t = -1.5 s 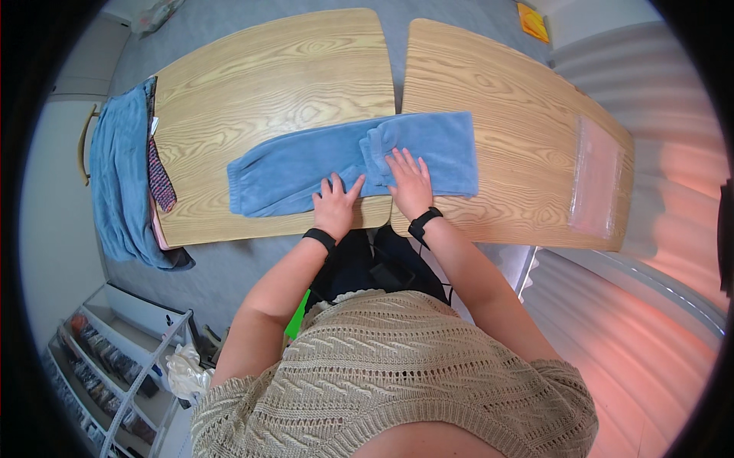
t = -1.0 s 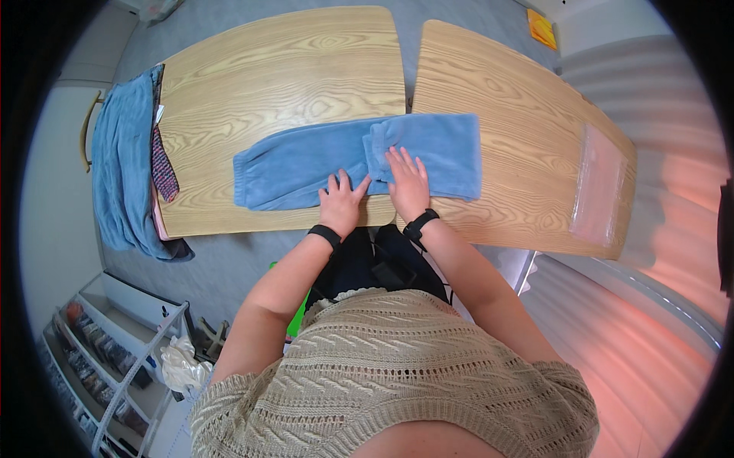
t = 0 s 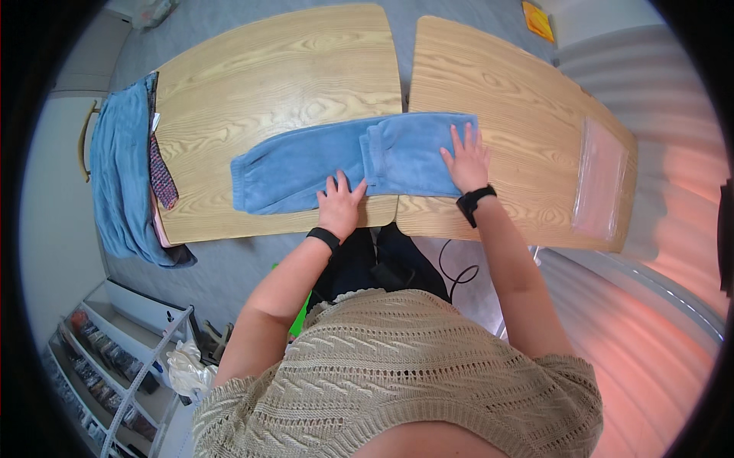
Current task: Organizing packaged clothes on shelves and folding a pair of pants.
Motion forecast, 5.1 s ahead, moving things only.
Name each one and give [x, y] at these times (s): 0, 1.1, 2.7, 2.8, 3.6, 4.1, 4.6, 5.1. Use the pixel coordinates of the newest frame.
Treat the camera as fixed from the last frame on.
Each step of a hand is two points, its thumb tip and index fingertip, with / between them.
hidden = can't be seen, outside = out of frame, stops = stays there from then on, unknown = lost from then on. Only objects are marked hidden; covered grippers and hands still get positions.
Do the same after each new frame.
light blue fleece pants: [358, 159] [387, 131] [433, 131] [434, 131] [438, 131] [439, 131] [436, 133] [441, 129]
left hand: [350, 199]/[363, 175] [287, 105]/[296, 102] [404, 162]/[397, 138] [401, 162]/[396, 137] [399, 168]/[400, 138] [388, 166]/[401, 143] [386, 173]/[408, 149] [408, 171]/[420, 139]
right hand: [443, 147]/[452, 125] [373, 168]/[368, 145] [463, 128]/[454, 127] [462, 128]/[454, 127] [462, 145]/[453, 132] [451, 146]/[439, 127] [461, 168]/[452, 144] [446, 147]/[457, 126]

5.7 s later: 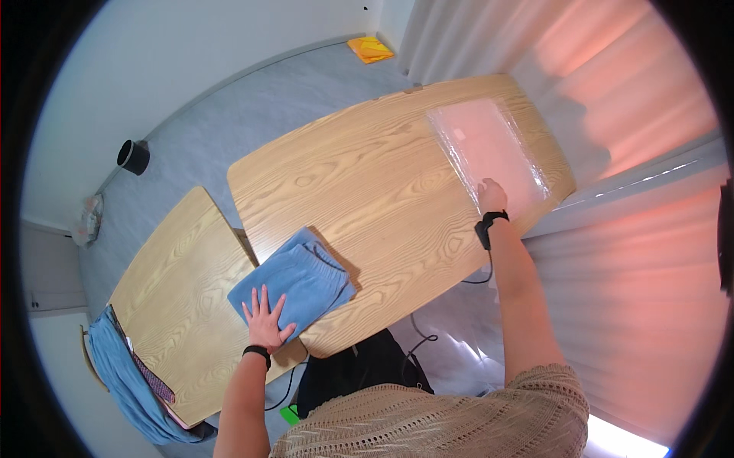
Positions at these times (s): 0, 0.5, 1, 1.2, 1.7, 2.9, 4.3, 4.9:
light blue fleece pants: [291, 284] [291, 284] [291, 284] [291, 284] [310, 294] [282, 337] [244, 370] [248, 363]
clear plastic bag: [487, 155] [480, 156] [334, 280] [276, 320] [244, 319] [220, 354] stops
left hand: [294, 324]/[282, 294] [285, 334]/[272, 305] [305, 294]/[292, 267] [258, 312]/[254, 296] [228, 343]/[220, 329] [276, 347]/[269, 339] [289, 364]/[252, 357] [309, 372]/[274, 350]
right hand: [479, 181]/[484, 180] [477, 185]/[479, 187] [332, 282]/[336, 279] [283, 336]/[286, 332] [318, 272]/[319, 251] [330, 285]/[323, 264] [281, 344]/[268, 303] [281, 353]/[276, 319]

